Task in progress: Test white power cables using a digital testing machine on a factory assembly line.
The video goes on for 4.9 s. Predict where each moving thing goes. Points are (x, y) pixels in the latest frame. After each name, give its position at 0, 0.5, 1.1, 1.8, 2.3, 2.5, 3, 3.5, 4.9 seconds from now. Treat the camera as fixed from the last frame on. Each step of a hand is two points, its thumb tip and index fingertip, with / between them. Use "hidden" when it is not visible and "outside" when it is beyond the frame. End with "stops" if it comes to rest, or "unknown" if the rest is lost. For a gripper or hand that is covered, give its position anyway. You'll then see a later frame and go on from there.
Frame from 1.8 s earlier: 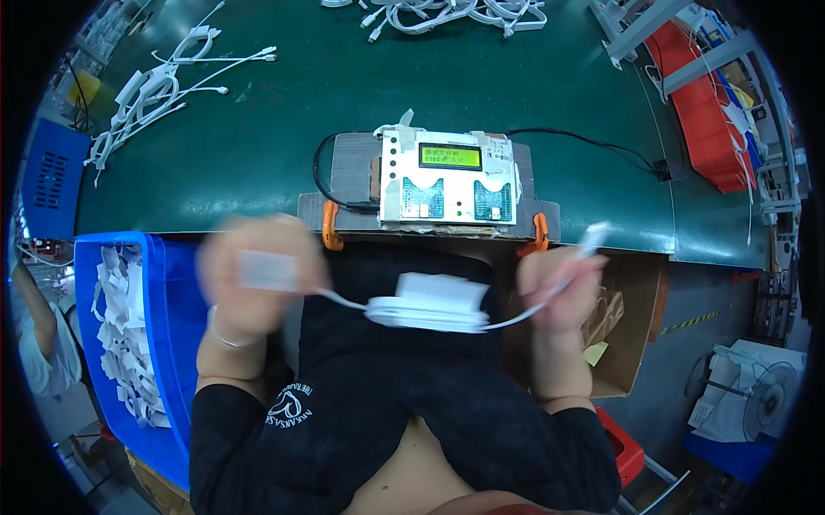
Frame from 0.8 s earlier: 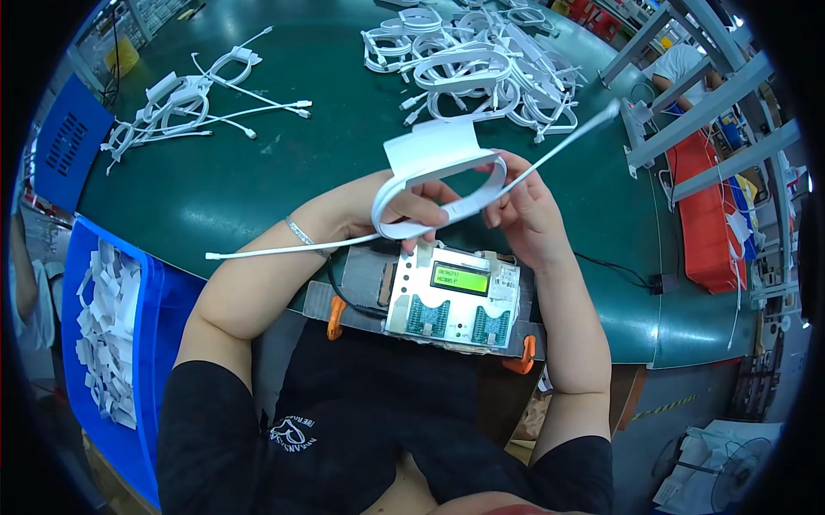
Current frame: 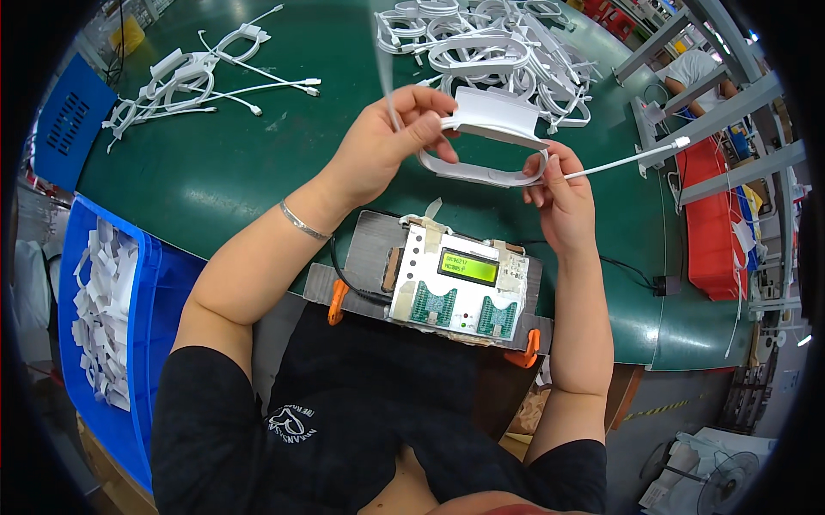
coiled white cable with paper sleeve: (485, 142) (510, 125) (485, 147) (475, 157) (460, 179) (458, 183) (457, 196) (454, 203) hidden
left hand: (438, 111)/(452, 105) (423, 119)/(427, 110) (434, 127)/(441, 126) (467, 184)/(475, 179) (435, 190)/(440, 190) (433, 199)/(442, 201) (447, 172)/(459, 165) (448, 171)/(449, 169) (559, 421)/(672, 309)
right hand: (555, 156)/(537, 145) (583, 149)/(559, 130) (549, 158)/(530, 144) (469, 207)/(461, 195) (479, 190)/(473, 176) (474, 197)/(467, 182) (485, 184)/(485, 175) (477, 181)/(473, 177) (477, 205)/(476, 177)

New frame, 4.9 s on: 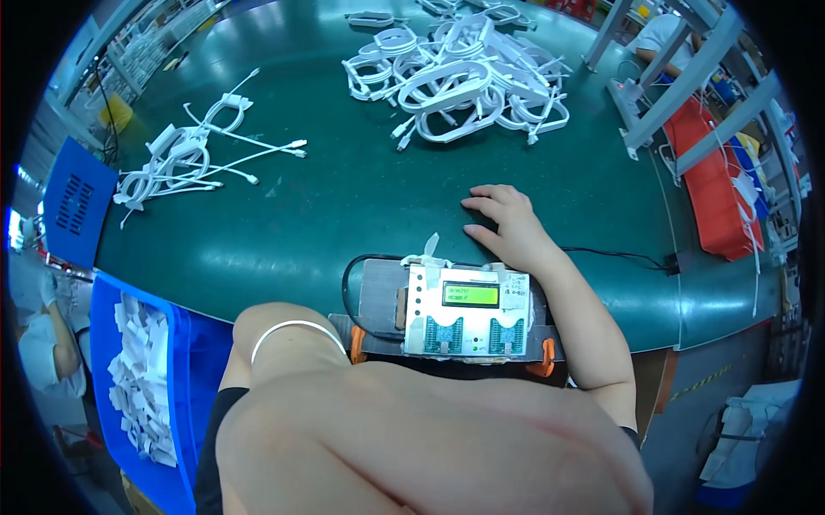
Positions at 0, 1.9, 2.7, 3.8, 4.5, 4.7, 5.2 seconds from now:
coiled white cable with paper sleeve: hidden hidden hidden (143, 193) (358, 370) (381, 380) (417, 407)
left hand: (449, 434)/(590, 334) outside outside (177, 158)/(179, 142) (277, 272)/(253, 253) (317, 272)/(296, 246) (419, 396)/(413, 377)
right hand: (475, 230)/(469, 203) (475, 227)/(468, 201) (476, 227)/(470, 202) (484, 227)/(474, 200) (591, 478)/(576, 482) (553, 387)/(522, 399) (514, 349)/(498, 373)

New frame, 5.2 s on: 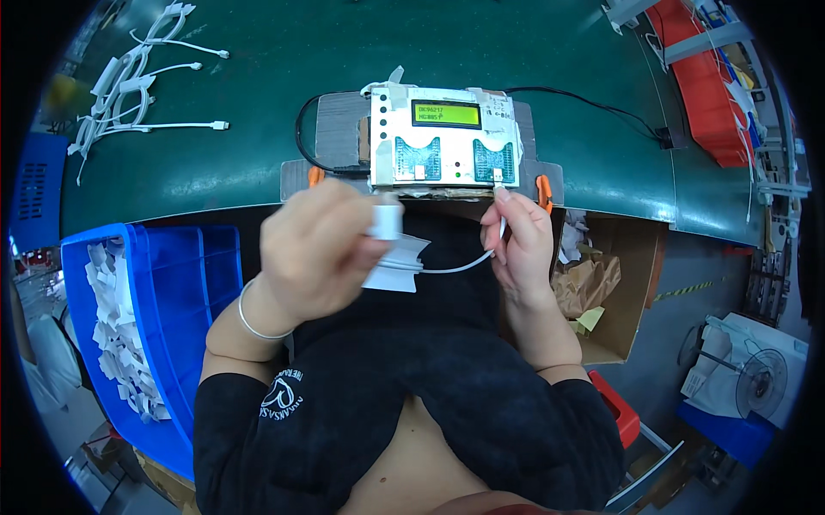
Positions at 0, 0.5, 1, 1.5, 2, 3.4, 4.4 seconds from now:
coiled white cable with paper sleeve: (393, 261) (401, 259) (404, 256) (402, 272) outside (432, 31) (426, 13)
left hand: (391, 234)/(380, 208) (406, 216)/(397, 209) (406, 200)/(396, 194) (386, 252)/(387, 240) outside (390, 42)/(410, 43) (422, 33)/(435, 31)
right hand: (502, 192)/(486, 221) (505, 200)/(484, 225) (505, 188)/(481, 211) (538, 250)/(512, 260) (693, 6)/outside (492, 19)/(472, 16) (435, 79)/(421, 64)

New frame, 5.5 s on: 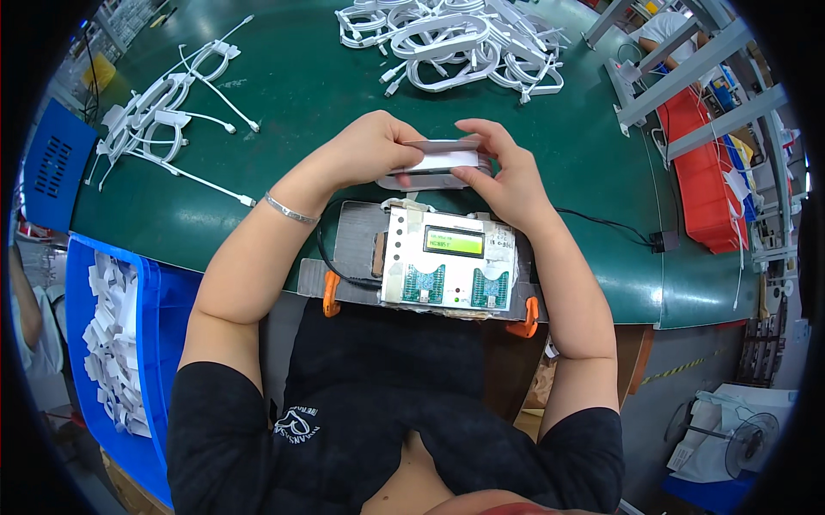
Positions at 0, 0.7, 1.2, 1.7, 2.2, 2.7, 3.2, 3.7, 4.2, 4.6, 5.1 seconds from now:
coiled white cable with paper sleeve: (436, 164) (439, 182) (433, 177) outside hidden hidden hidden hidden hidden hidden hidden
left hand: (418, 163)/(423, 165) (432, 157)/(427, 154) (415, 160)/(423, 147) (417, 15)/outside (399, 366)/(591, 181) unknown
right hand: (458, 171)/(452, 147) (462, 161)/(457, 154) (468, 172)/(455, 160) (517, 127)/(545, 94) (471, 156)/(476, 109) (491, 148)/(494, 107) (494, 151)/(495, 115) (461, 171)/(460, 134) (442, 175)/(440, 144) (451, 179)/(448, 153) (443, 179)/(441, 154)

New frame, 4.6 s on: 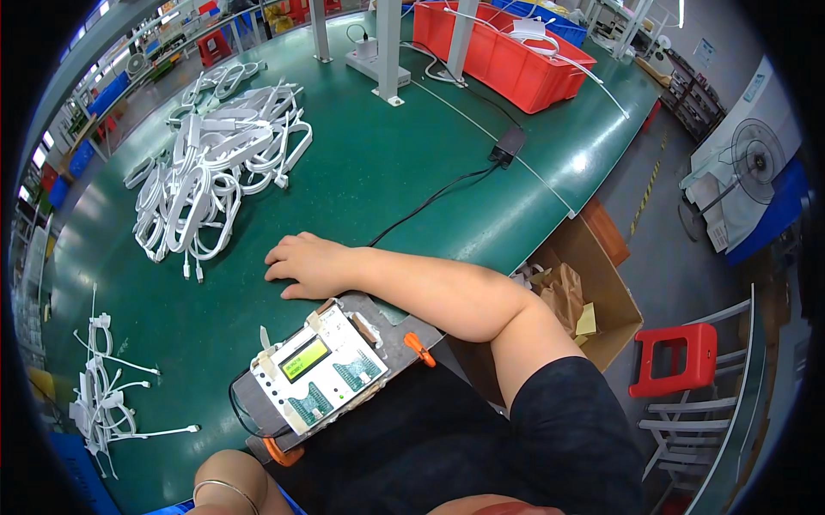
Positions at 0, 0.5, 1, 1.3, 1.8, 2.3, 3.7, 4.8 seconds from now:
coiled white cable with paper sleeve: hidden hidden (103, 422) (153, 468) (234, 497) (318, 479) (351, 457) (213, 249)
left hand: outside (278, 479)/(269, 466) (119, 397)/(115, 397) (242, 461)/(227, 452) (192, 467)/(196, 441) (233, 465)/(242, 440) (328, 425)/(320, 428) (221, 309)/(217, 279)
right hand: (289, 298)/(272, 280) (284, 304)/(268, 286) (299, 277)/(279, 264) (281, 380)/(228, 363) outside (404, 388)/(414, 410) (386, 380)/(393, 399) (272, 219)/(249, 225)

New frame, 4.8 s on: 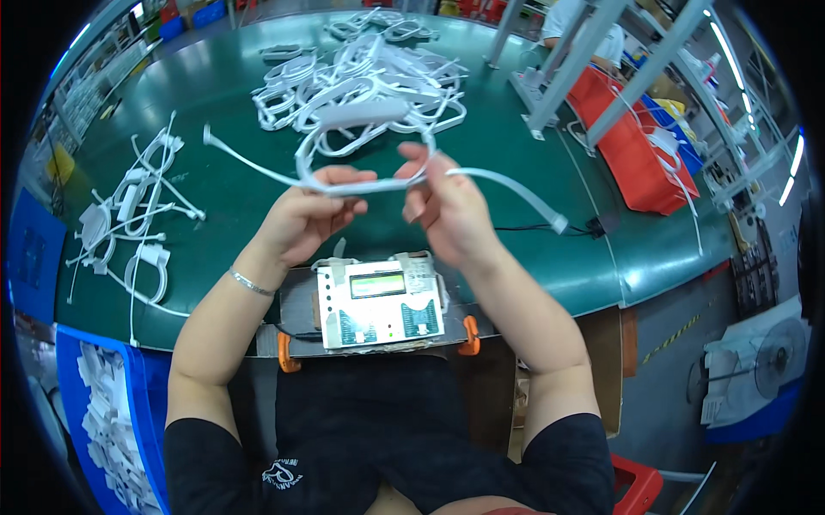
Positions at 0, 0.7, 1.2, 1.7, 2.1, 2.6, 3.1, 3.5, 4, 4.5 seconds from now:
coiled white cable with paper sleeve: (366, 148) (368, 209) (359, 196) (346, 218) (348, 220) (357, 234) (358, 237) (355, 236) hidden hidden
left hand: (335, 199)/(347, 174) (329, 232)/(354, 219) (361, 226)/(371, 215) (331, 233)/(342, 228) (336, 234)/(349, 230) (343, 211)/(342, 205) (345, 215)/(345, 213) (333, 221)/(345, 213) (269, 81)/(264, 59) (186, 300)/(181, 295)
right hand: (438, 160)/(407, 151) (425, 177)/(404, 177) (383, 216)/(371, 207) (372, 221)/(362, 207) (372, 223)/(361, 211) (372, 209)/(371, 205) (374, 212)/(369, 208) (381, 221)/(368, 219) (397, 176)/(396, 141) (401, 170)/(400, 133)

